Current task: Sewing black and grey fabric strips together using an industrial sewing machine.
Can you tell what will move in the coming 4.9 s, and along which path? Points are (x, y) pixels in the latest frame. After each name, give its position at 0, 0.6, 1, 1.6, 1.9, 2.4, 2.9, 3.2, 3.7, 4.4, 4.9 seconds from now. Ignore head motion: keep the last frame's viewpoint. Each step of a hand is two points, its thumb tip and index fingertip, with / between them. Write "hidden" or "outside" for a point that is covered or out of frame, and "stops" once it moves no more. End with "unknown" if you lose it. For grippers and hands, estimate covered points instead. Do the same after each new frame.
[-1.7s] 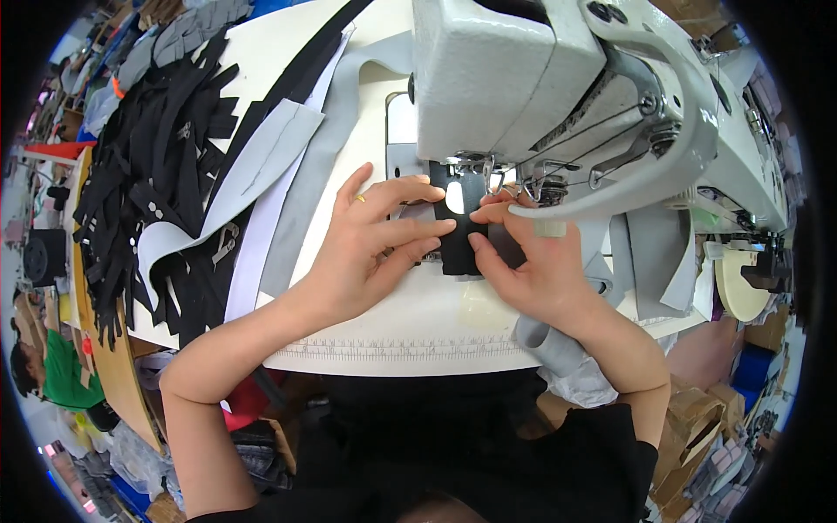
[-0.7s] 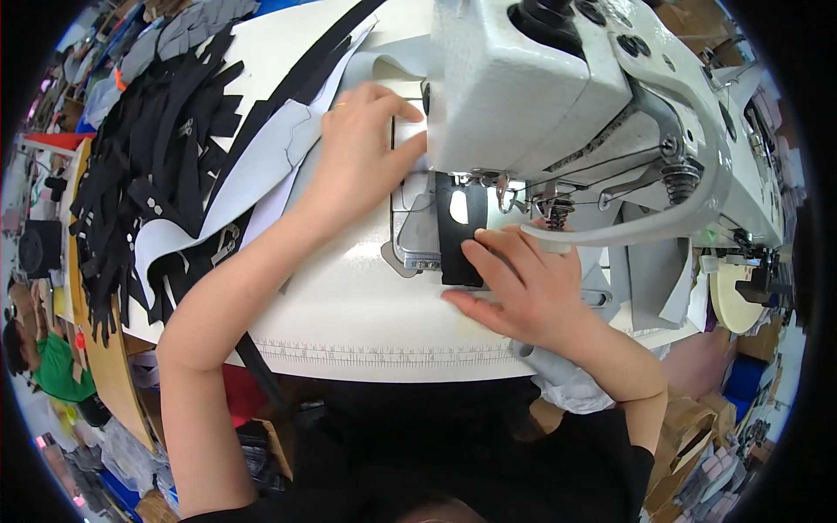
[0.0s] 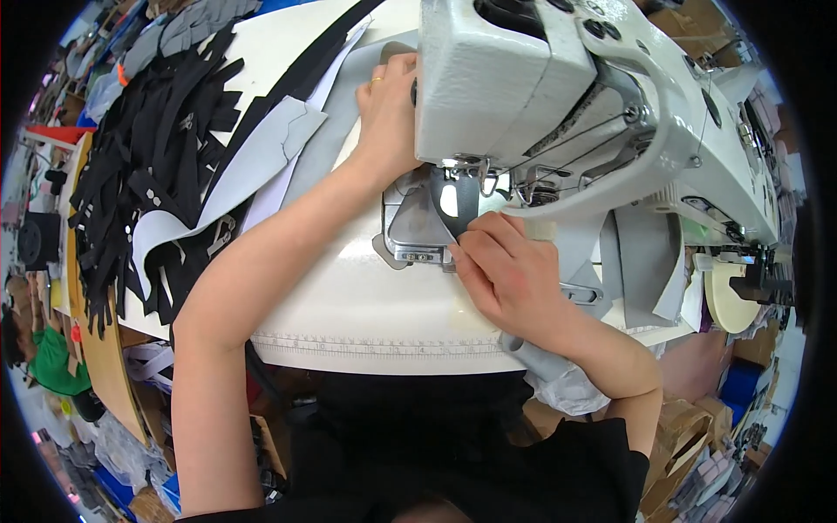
black zipper on grey fabric strip: (458, 220) (451, 235) (449, 236) (447, 233) (448, 233) (448, 232) (451, 241) stops
left hand: (447, 122)/(442, 74) (424, 186)/(429, 159) (423, 185)/(432, 168) (429, 186)/(429, 166) (430, 187)/(429, 173) (401, 173)/(401, 159) (428, 218)/(431, 208) (430, 221)/(431, 209) (428, 216)/(432, 191) (411, 178)/(400, 177) (411, 189)/(416, 174)
right hand: (459, 260)/(466, 253) (444, 281)/(474, 278) (438, 278)/(472, 271) (435, 276)/(471, 274) (436, 277)/(471, 274) (448, 268)/(473, 264) (482, 235)/(476, 216) (479, 235)/(476, 215) (474, 244)/(461, 215) (479, 235)/(463, 207) (481, 242)/(466, 212)

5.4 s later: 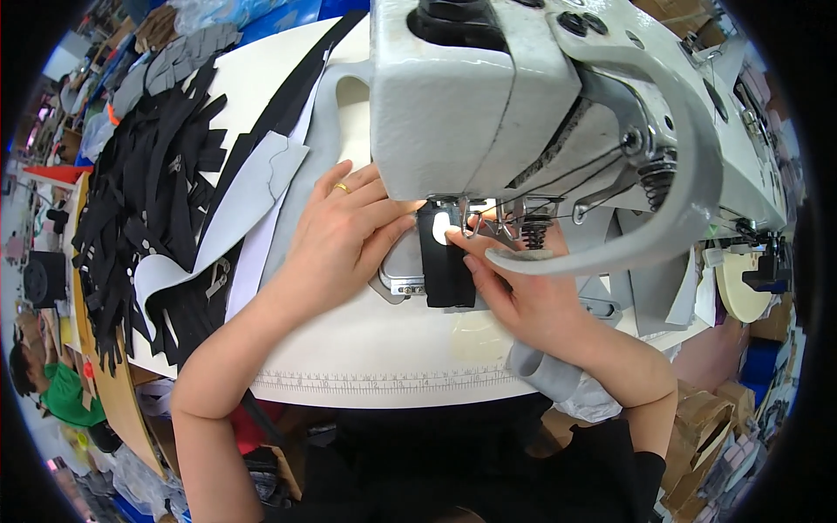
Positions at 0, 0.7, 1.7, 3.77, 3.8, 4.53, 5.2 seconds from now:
black zipper on grey fabric strip: (447, 268) (445, 265) (457, 263) (458, 250) (458, 249) (446, 256) (450, 252)
left hand: (402, 226)/(405, 214) (403, 217)/(411, 202) (420, 232)/(422, 226) (433, 280)/(443, 263) (432, 279)/(441, 264) (407, 264)/(419, 256) (418, 263)/(431, 255)
right hand: (478, 264)/(457, 240) (483, 265)/(460, 235) (519, 202)/(520, 187) (481, 275)/(479, 262) (482, 276)/(480, 263) (478, 287)/(475, 273) (465, 289)/(469, 273)

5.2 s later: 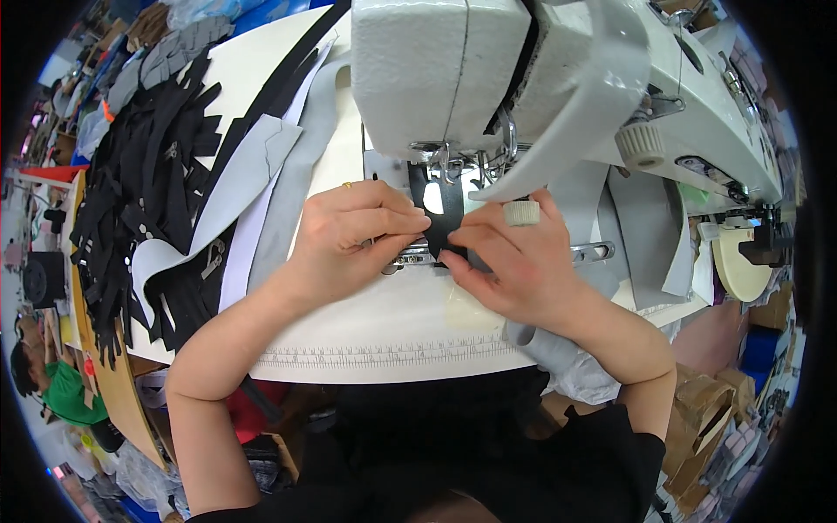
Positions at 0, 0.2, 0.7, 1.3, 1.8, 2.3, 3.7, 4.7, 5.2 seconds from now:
black zipper on grey fabric strip: (442, 222) (443, 224) (447, 227) (440, 223) (437, 215) (427, 193) (347, 180) (343, 274) (350, 275)
metal thread snips: (591, 251) (591, 251) (591, 251) (591, 251) (591, 251) (591, 251) (591, 251) (572, 240) (599, 232)
left hand: (411, 235)/(423, 225) (414, 242)/(424, 233) (415, 242)/(425, 224) (415, 234)/(417, 216) (415, 239)/(417, 215) (411, 216)/(410, 200) (323, 280)/(338, 254) (309, 334)/(311, 318) (343, 343)/(330, 325)
right hand: (458, 260)/(461, 243) (458, 267)/(458, 255) (475, 253)/(469, 242) (476, 251)/(468, 236) (484, 241)/(486, 232) (479, 238)/(483, 215) (747, 155)/(755, 116) (579, 227)/(578, 201) (590, 227)/(602, 222)

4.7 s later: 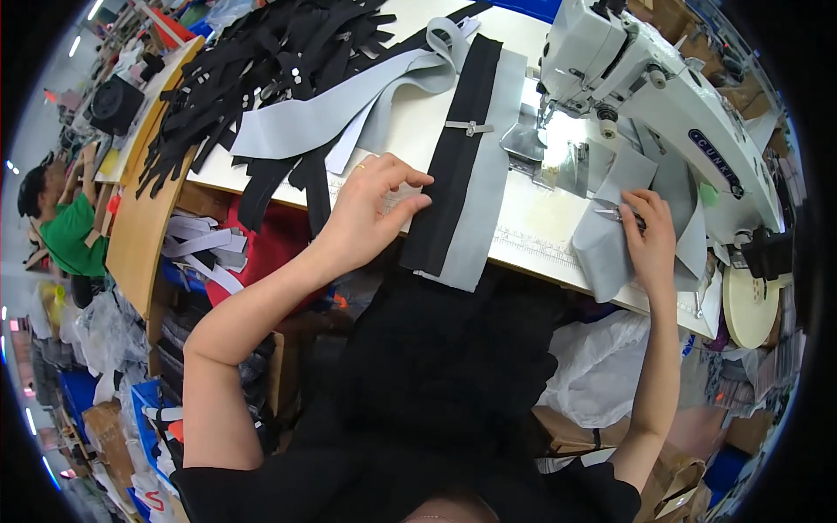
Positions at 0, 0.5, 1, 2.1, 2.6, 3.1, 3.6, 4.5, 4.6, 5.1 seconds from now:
metal thread snips: (620, 216) (641, 209) (471, 190) (460, 193) (482, 201) (462, 206) (463, 210) (472, 196) (474, 195) (670, 257)
left hand: (414, 196)/(423, 184) (435, 220)/(430, 201) (430, 224)/(425, 208) (430, 224)/(425, 209) (439, 222)/(443, 191) (426, 196)/(423, 198) (423, 221)/(419, 209) (336, 205)/(331, 207) (329, 226)/(326, 230) (412, 269)/(430, 262)
right hand: (626, 209)/(628, 193) (635, 207)/(643, 208) (479, 208)/(487, 184) (468, 203)/(479, 192) (486, 210)/(500, 202) (464, 217)/(478, 202) (463, 226)/(477, 210) (471, 199)/(481, 200) (474, 199)/(484, 197) (662, 240)/(670, 233)

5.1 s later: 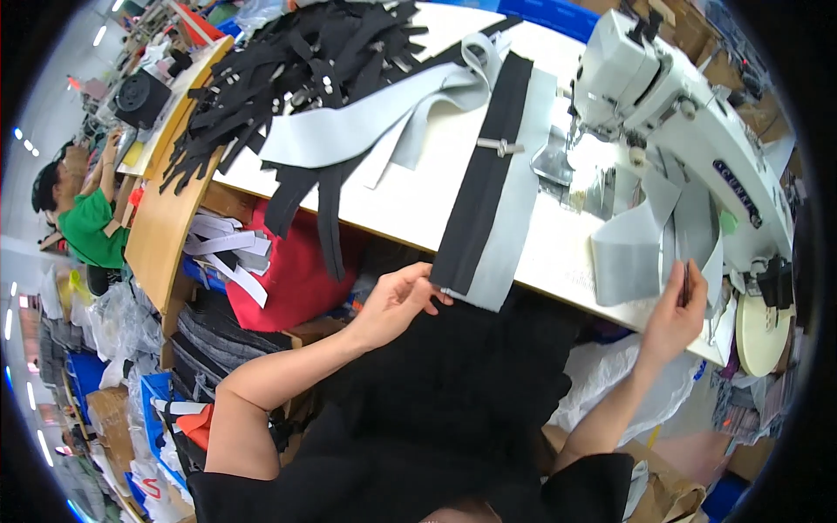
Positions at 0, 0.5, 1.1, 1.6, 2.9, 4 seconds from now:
black zipper on grey fabric strip: (494, 183) (499, 186) (523, 120) outside hidden hidden
light grey fabric strip: (366, 118) (366, 118) (366, 118) (366, 116) (383, 106) (341, 100)
white fabric strip: (381, 160) (381, 160) hidden hidden (425, 147) (466, 154)
black zipper: hidden hidden hidden hidden (413, 191) (465, 210)
left hand: (434, 284)/(451, 278) (467, 279)/(472, 281) (543, 65)/(539, 56) (492, 92)/(473, 51) (391, 96)/(417, 104) (462, 137)/(464, 173)
right hand: (678, 266)/(686, 259) (496, 320)/(500, 257) (501, 294)/(514, 267) (512, 272)/(516, 249) (403, 173)/(448, 139) (492, 197)/(448, 198)

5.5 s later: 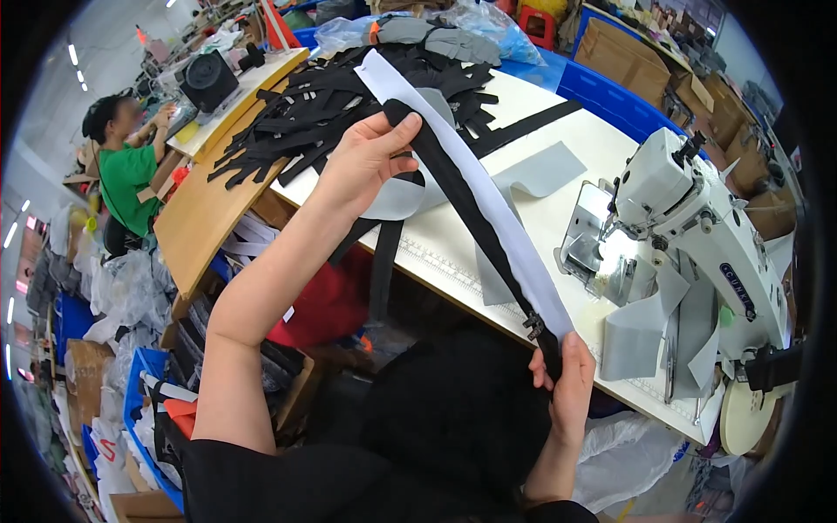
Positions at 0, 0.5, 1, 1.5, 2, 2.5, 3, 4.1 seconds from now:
grey fabric strip: (513, 190) (513, 190) (513, 190) (513, 190) (513, 190) (513, 190) (513, 190) (548, 224)
white fabric strip: (481, 190) (483, 215) hidden hidden hidden hidden (458, 145) (466, 155)
black zipper: (481, 235) (493, 282) (437, 285) (501, 285) (538, 296) (632, 358) (620, 349) (627, 357)
black webbing strip: hidden hidden (396, 210) (472, 245) (487, 253) (419, 164) hidden hidden
left hand: (412, 118)/(420, 121) (406, 130)/(421, 137) (410, 161)/(407, 189) (476, 139)/(532, 199) (500, 169)/(551, 185) (405, 34)/(405, 49) (538, 205)/(539, 151) (555, 185)/(544, 173)
right hand: (571, 332)/(543, 347) (552, 377)/(551, 355) (499, 389)/(498, 358) (467, 322)/(499, 268) (536, 339)/(528, 330) (623, 417)/(611, 407) (607, 381)/(601, 371) (611, 394)/(603, 375)

